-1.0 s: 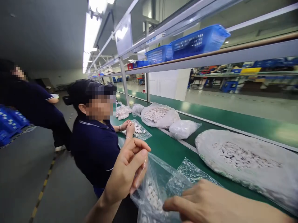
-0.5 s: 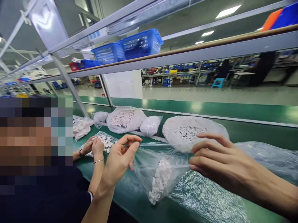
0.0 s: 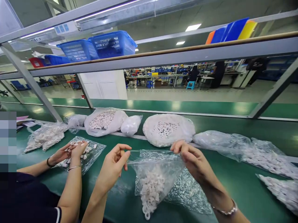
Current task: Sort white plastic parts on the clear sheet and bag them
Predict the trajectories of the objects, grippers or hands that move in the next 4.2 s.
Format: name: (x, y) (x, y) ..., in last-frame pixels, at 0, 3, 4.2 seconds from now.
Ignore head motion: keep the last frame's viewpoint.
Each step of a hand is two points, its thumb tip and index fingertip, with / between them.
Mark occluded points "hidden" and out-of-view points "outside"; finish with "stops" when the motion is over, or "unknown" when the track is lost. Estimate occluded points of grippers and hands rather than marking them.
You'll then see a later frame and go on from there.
small clear bag of white parts: (153, 181) (200, 199) (186, 197)
left hand: (131, 150)/(131, 150) (191, 179)/(188, 185) (167, 166)/(168, 171)
right hand: (182, 151)/(184, 161) (207, 177)/(189, 177) (197, 184)/(193, 182)

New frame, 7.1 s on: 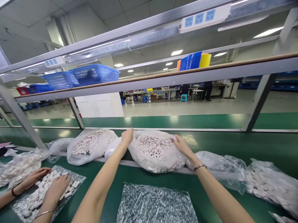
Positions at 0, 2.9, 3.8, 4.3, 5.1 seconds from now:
large open bag of white parts with green print: (156, 151) (153, 158) stops
handful of white plastic parts: hidden (130, 196) (132, 201) (137, 205) (148, 222)
left hand: (134, 135)/(132, 131) (130, 183)/(132, 185) (130, 188)/(132, 190) (138, 192)/(139, 194) (149, 200)/(153, 208)

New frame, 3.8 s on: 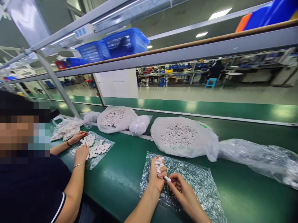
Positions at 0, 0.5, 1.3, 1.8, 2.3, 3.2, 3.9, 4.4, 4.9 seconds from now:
handful of white plastic parts: (160, 166) (165, 170) (175, 183) (180, 190) (173, 182) (176, 185) stops
left hand: (158, 157)/(159, 159) (165, 161)/(166, 163) (177, 168)/(179, 175) (183, 173)/(185, 182) (176, 167)/(178, 176) (180, 172)/(180, 179) (180, 171)/(183, 175) (178, 170)/(181, 174) (179, 173)/(183, 168)
right hand: (169, 181)/(168, 181) (180, 177)/(179, 175) (183, 175)/(182, 175) (185, 177)/(181, 177) (181, 179)/(179, 179) (182, 181)/(179, 180) (186, 174)/(184, 174) (188, 173)/(186, 177) (187, 174)/(183, 174)

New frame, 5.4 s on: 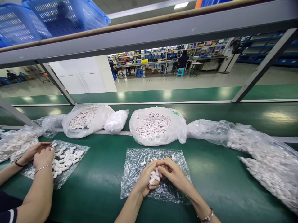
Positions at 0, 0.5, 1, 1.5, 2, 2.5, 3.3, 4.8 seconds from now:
handful of white plastic parts: (154, 177) (149, 173) (150, 173) (150, 170) (147, 169) (152, 173) (144, 171) (154, 165)
left hand: (156, 161)/(162, 162) (153, 160)/(157, 162) (152, 158)/(156, 160) (151, 158)/(155, 160) (149, 157)/(152, 160) (152, 157)/(158, 161) (144, 154)/(150, 156) (145, 155)/(155, 152)
right hand: (159, 165)/(158, 167) (165, 157)/(164, 162) (159, 166)/(158, 169) (152, 176)/(151, 174) (162, 159)/(161, 165) (158, 164)/(156, 167) (160, 163)/(160, 160) (156, 167)/(156, 169)

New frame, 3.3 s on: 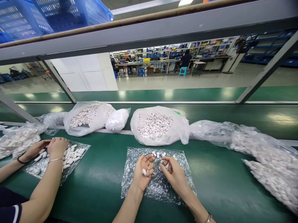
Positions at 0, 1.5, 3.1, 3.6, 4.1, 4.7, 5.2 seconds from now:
handful of white plastic parts: (145, 172) (155, 165) hidden hidden hidden hidden hidden
handful of white plastic parts: hidden hidden hidden (155, 127) (156, 161) (152, 174) (155, 177)
left hand: (145, 154)/(151, 157) (147, 155)/(157, 152) unknown
right hand: (161, 164)/(161, 161) (157, 168)/(157, 170) (169, 167)/(167, 169) (169, 162)/(166, 163) (158, 167)/(156, 168) (163, 159)/(160, 157) (163, 161)/(160, 158)

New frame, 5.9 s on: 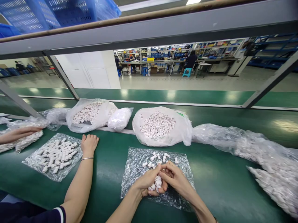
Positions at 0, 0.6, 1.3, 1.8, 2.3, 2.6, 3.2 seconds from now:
handful of white plastic parts: (156, 183) (155, 184) (156, 185) (146, 173) (147, 165) (151, 167) (153, 167)
left hand: (83, 134)/(88, 141) (87, 132)/(92, 130) (105, 135)/(107, 132) (150, 156)/(153, 160) (147, 155)/(149, 155) (150, 157)/(155, 157) (151, 156)/(161, 155)
right hand: (160, 170)/(159, 172) (158, 172)/(160, 175) (159, 174)/(159, 176) (169, 160)/(167, 164) (154, 174)/(152, 170) (153, 174)/(153, 172) (158, 169)/(156, 166)

